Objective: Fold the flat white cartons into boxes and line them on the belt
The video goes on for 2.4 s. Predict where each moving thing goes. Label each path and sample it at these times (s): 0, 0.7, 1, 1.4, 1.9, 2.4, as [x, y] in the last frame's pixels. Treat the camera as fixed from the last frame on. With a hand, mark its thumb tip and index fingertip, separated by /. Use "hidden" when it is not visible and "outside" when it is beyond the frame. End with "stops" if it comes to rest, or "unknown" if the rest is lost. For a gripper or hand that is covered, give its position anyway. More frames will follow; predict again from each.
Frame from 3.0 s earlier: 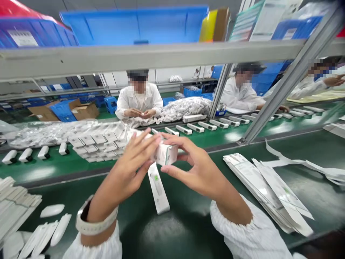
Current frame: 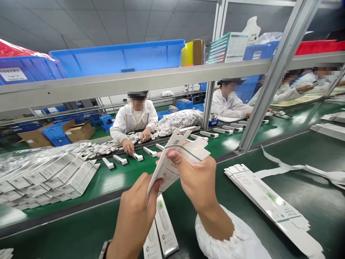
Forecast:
white carton with green print: [174, 160] [141, 182] [157, 186] [148, 203] [129, 192] [127, 165]
left hand: [159, 181]/[162, 187] [135, 183]/[137, 173] [148, 201]/[133, 183] [126, 215]/[137, 199] [125, 182]/[116, 170] [139, 179]/[143, 160]
right hand: [164, 147]/[168, 150] [137, 186]/[128, 161] [153, 178]/[144, 165] [154, 199]/[131, 177] [132, 193]/[118, 171] [146, 169]/[140, 150]

